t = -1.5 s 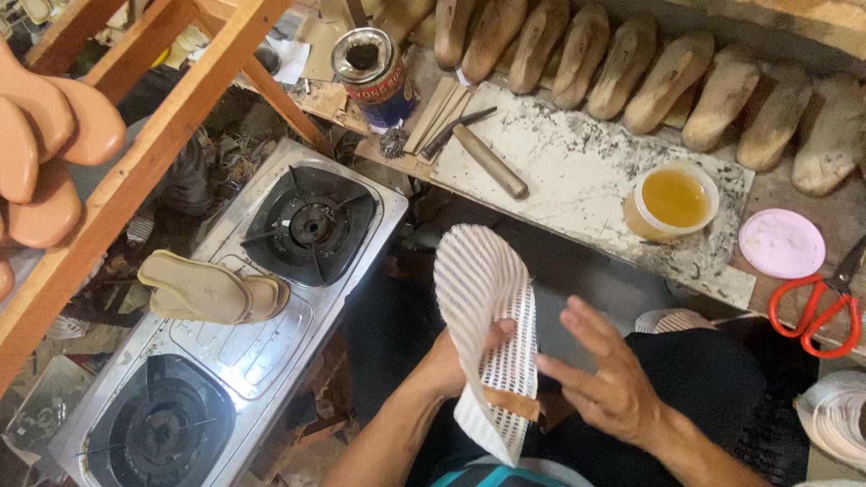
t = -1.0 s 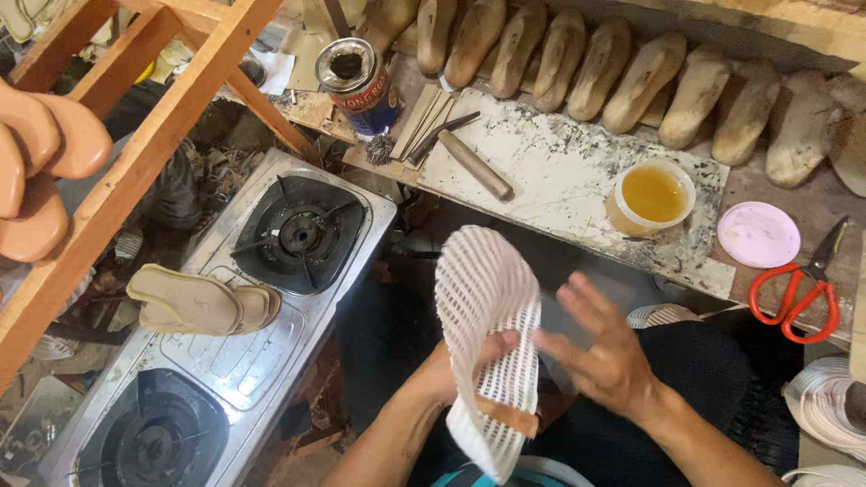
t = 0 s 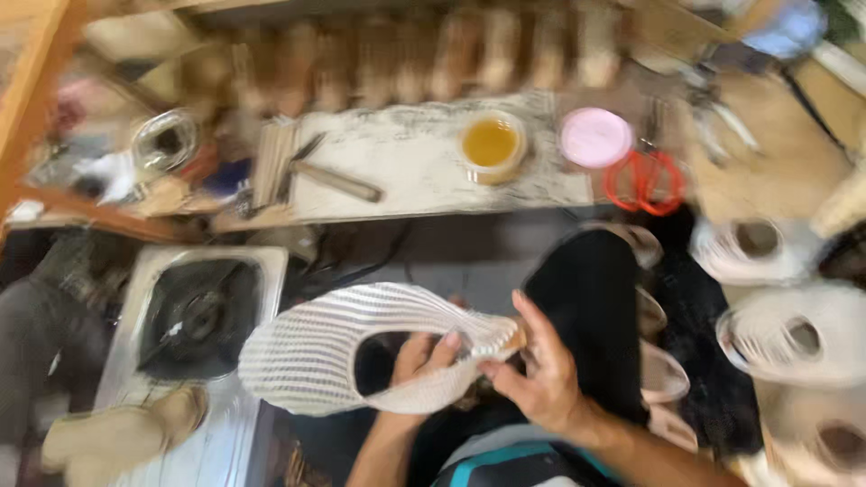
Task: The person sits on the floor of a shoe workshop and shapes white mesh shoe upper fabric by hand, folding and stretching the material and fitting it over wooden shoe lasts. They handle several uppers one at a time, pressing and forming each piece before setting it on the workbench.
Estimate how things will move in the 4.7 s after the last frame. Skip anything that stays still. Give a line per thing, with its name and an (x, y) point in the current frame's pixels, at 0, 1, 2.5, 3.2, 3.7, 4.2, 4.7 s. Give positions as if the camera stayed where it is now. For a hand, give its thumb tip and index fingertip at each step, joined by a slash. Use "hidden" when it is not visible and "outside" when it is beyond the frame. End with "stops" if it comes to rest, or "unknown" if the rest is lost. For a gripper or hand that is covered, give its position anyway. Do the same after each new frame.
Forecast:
white mesh shoe upper with tan heel strip: (379, 348) outside outside stops
stack of white mesh shoe uppers: (752, 250) (752, 250) (752, 250) (752, 250) (739, 260) (704, 338) (609, 320)
left hand: (455, 336)/(459, 310) (482, 382)/(471, 387) (497, 353)/(490, 347) (510, 351)/(507, 326) (506, 357)/(503, 340) (496, 369)/(499, 356) (524, 389)/(520, 354)
right hand: (487, 371)/(515, 297) outside (663, 440)/(675, 411) (701, 253)/(764, 206) (711, 229)/(775, 196) (713, 413)/(808, 386) (606, 408)/(641, 354)

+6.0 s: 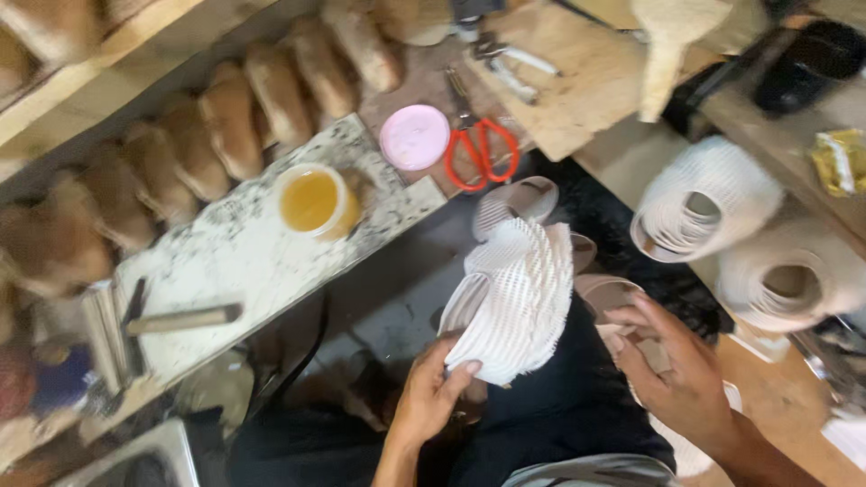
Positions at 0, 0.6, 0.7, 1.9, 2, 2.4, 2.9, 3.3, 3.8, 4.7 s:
stack of white mesh shoe uppers: (511, 300) (445, 318) (444, 318) (483, 321) (483, 319) (494, 319) (517, 308) (517, 308) (525, 307) (555, 302)
left hand: (475, 367)/(474, 342) (440, 417)/(427, 387) (443, 418)/(427, 387) (435, 406)/(448, 383) (436, 411)/(447, 384) (444, 413)/(457, 384) (473, 413)/(480, 393) (467, 416)/(476, 400) (484, 408)/(495, 387) (469, 401)/(473, 373)
right hand: (616, 344)/(638, 293) (535, 357)/(537, 308) (535, 364)/(538, 318) (558, 354)/(568, 290) (552, 359)/(572, 291) (563, 356)/(578, 287) (549, 360)/(579, 284) (553, 356)/(572, 280) (555, 363)/(585, 285) (583, 347)/(606, 272)

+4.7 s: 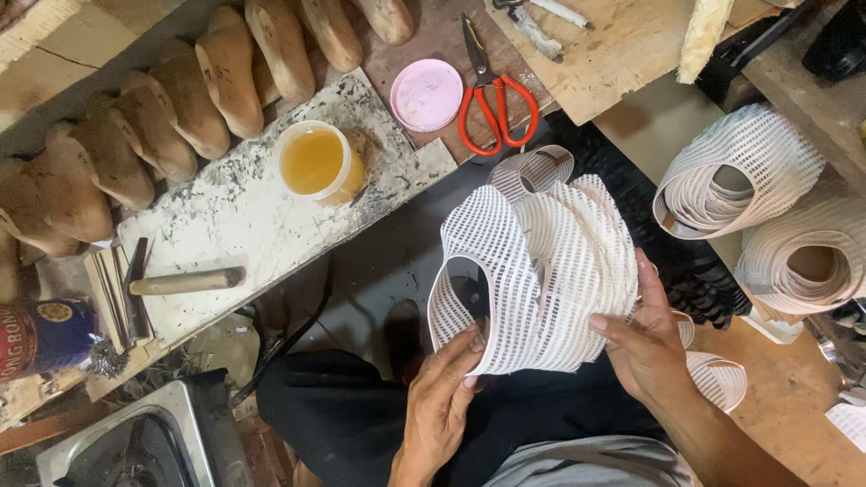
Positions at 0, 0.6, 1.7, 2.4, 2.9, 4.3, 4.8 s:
stack of white mesh shoe uppers: (568, 277) (564, 278) (479, 318) (488, 356) (453, 344) (408, 350) (453, 332)
white mesh shoe upper: (483, 281) (319, 271) (181, 255) stops
small bunch of white mesh shoe uppers: hidden hidden hidden hidden (535, 280) (555, 211) (557, 288)
left hand: (475, 375)/(481, 346) (335, 368)/(322, 342) (446, 376)/(461, 332) (469, 399)/(479, 328) (410, 349)/(441, 309) (373, 351)/(391, 320) (430, 353)/(433, 310)
right hand: (596, 325)/(625, 248) (596, 326)/(625, 250) (570, 328)/(549, 266) (541, 330)/(545, 264) (567, 263)/(558, 208) (612, 178)/(616, 140) (575, 319)/(557, 237)

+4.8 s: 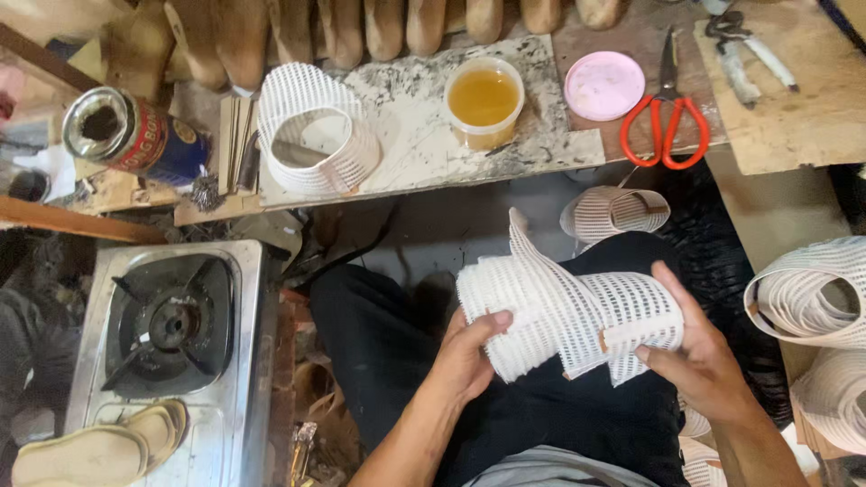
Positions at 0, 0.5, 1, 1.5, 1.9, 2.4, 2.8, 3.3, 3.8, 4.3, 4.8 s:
stack of white mesh shoe uppers: (521, 311) (513, 309) (506, 301) (528, 319) (509, 314) (486, 309) (473, 317) (478, 299) (494, 315) (440, 312) (451, 313)
small bunch of white mesh shoe uppers: (629, 318) (614, 323) (623, 313) (611, 313) (612, 290) (621, 274) (761, 116) (683, 97) (695, 101) stops
white mesh shoe upper: hidden hidden hidden hidden hidden hidden hidden hidden (558, 286) (595, 245) (602, 252)
left hand: (504, 317)/(513, 283) (496, 320)/(507, 285) (520, 333)/(513, 290) (523, 327)/(529, 291) (500, 324)/(505, 286) (480, 321)/(483, 285) (469, 332)/(468, 298) (497, 349)/(496, 305) (493, 335)/(494, 304) (410, 310)/(425, 287) (424, 310)/(437, 288)
right hand: (641, 352)/(655, 271) (629, 368)/(646, 293) (656, 338)/(684, 289) (636, 341)/(657, 287) (671, 346)/(700, 289) (673, 345)/(712, 307) (797, 199)/(854, 168) (689, 164)/(738, 96) (596, 296)/(608, 253) (664, 224)/(664, 208) (659, 240)/(664, 214)

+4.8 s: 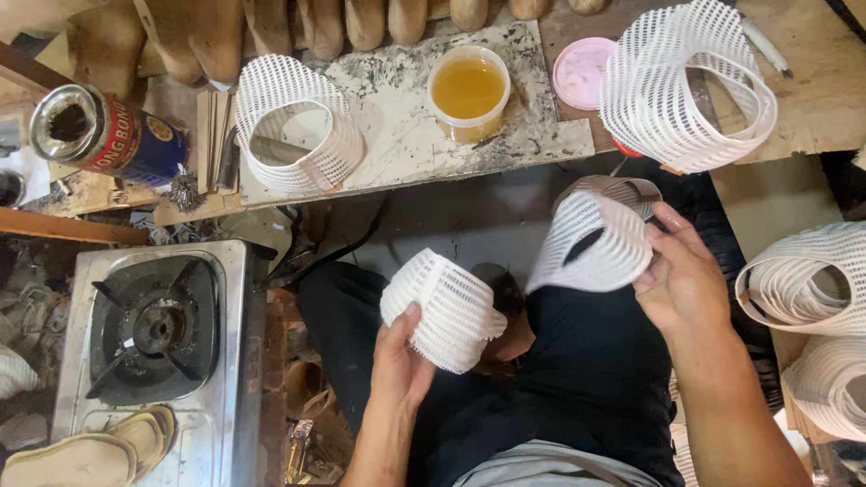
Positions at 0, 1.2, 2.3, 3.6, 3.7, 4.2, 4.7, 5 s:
stack of white mesh shoe uppers: (441, 310) (440, 307) (474, 303) (473, 295) (485, 300) (619, 35) outside outside
white mesh shoe upper: (593, 243) (561, 242) hidden hidden hidden hidden hidden hidden
left hand: (413, 308)/(427, 284) (410, 304)/(422, 283) (484, 326)/(482, 296) (442, 333)/(479, 303) (441, 339)/(477, 303) (470, 341)/(462, 318) (492, 351)/(490, 338) (491, 339)/(491, 310)
right hand: (650, 231)/(655, 204) (602, 200)/(599, 183) (521, 306)/(528, 257) (505, 358)/(542, 279) (517, 364)/(543, 282) (616, 141)/(671, 27) (586, 36)/outside (403, 173)/(373, 109)

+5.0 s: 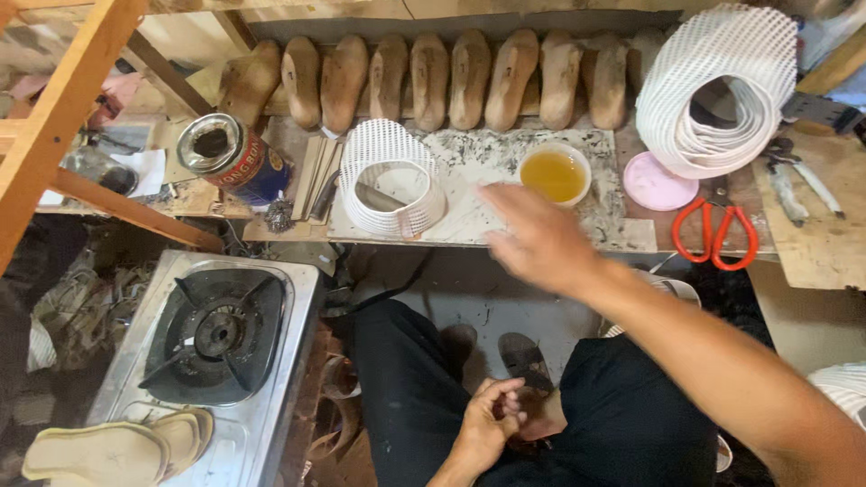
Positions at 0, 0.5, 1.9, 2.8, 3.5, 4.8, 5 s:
white mesh shoe upper: (390, 180) (429, 155) hidden hidden hidden hidden hidden
stack of white mesh shoe uppers: (840, 392) (840, 392) outside (834, 397) (779, 372) (549, 376) (545, 371)
left hand: (525, 409)/(528, 380) (527, 416)/(526, 409) (523, 397)/(513, 385) (529, 404)/(527, 392) (531, 398)/(535, 378) (537, 418)/(551, 391) (543, 427)/(551, 407)
right hand: (487, 237)/(476, 181) (465, 201)/(451, 172) (774, 430)/(816, 387) (851, 381)/outside (815, 408)/outside (615, 466)/(629, 408) (616, 462)/(628, 404)

